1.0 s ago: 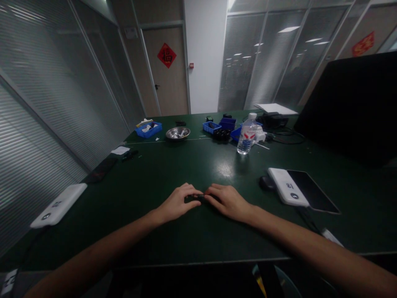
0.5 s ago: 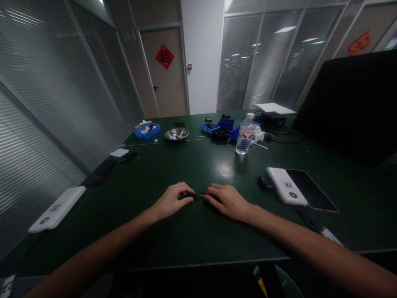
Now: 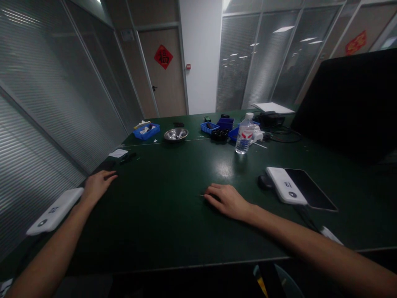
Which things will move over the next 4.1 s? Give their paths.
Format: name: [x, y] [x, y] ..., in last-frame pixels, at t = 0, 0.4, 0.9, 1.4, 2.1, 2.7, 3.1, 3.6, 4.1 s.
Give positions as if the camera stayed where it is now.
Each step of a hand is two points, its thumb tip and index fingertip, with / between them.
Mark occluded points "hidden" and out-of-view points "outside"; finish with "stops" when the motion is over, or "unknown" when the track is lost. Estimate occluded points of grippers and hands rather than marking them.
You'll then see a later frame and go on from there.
small black electronic part: [112, 175] [114, 175] [115, 173] hidden hidden hidden hidden hidden [125, 171]
left hand: [117, 176]/[118, 173] [117, 176]/[117, 174] [116, 177]/[120, 173] [117, 176]/[120, 174] [117, 176]/[119, 174] [117, 176]/[119, 174] [117, 175]/[117, 175] [117, 175]/[116, 176] [128, 171]/[129, 171]

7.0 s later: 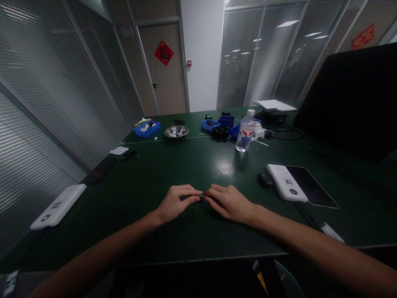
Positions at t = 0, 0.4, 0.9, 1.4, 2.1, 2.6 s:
small black electronic part: [190, 197] [191, 196] [193, 198] [163, 177] [120, 171] [120, 170]
left hand: [199, 199]/[205, 194] [200, 200]/[205, 192] [200, 205]/[205, 196] [165, 179]/[169, 175] [123, 172]/[123, 169] [122, 172]/[125, 168]

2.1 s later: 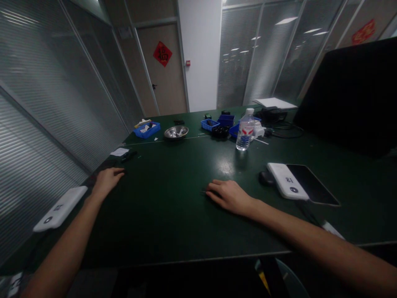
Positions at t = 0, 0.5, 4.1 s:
small screwdriver with dark handle: [212, 193] [212, 193] [231, 168]
small black electronic part: [120, 173] [120, 171] [183, 183]
left hand: [123, 174]/[124, 170] [123, 173]/[125, 169] [183, 186]/[187, 184]
right hand: [209, 195]/[208, 194] [209, 195]/[208, 194] [219, 175]/[219, 173]

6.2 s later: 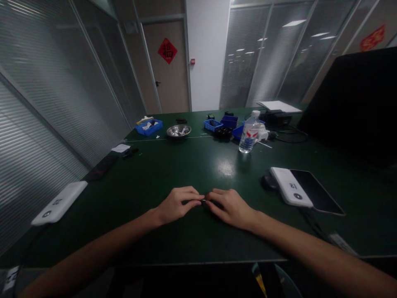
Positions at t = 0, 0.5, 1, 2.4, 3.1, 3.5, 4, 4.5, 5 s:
small black electronic part: [192, 201] [193, 197] [194, 197] [117, 172] [117, 171] hidden hidden hidden hidden
left hand: [200, 204]/[207, 199] [201, 202]/[206, 195] [200, 202]/[203, 199] [121, 172]/[117, 171] [120, 172]/[120, 170] [120, 172]/[121, 171] [124, 170]/[121, 171] stops

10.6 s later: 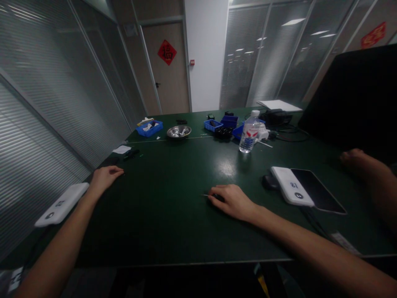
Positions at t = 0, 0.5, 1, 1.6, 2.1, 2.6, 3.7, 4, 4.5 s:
small black electronic part: hidden [122, 172] [124, 171] [126, 170] [192, 192] stops
left hand: [122, 172]/[122, 172] [126, 174]/[125, 174] [126, 173]/[127, 172] [129, 172]/[130, 172] [193, 191]/[195, 191] [198, 196]/[198, 189] [199, 197]/[201, 193] stops
right hand: [212, 199]/[210, 200] [212, 199]/[210, 200] [212, 199]/[210, 200] [212, 199]/[210, 199] [214, 192]/[212, 194] [212, 198]/[211, 199] [212, 198]/[208, 192] stops

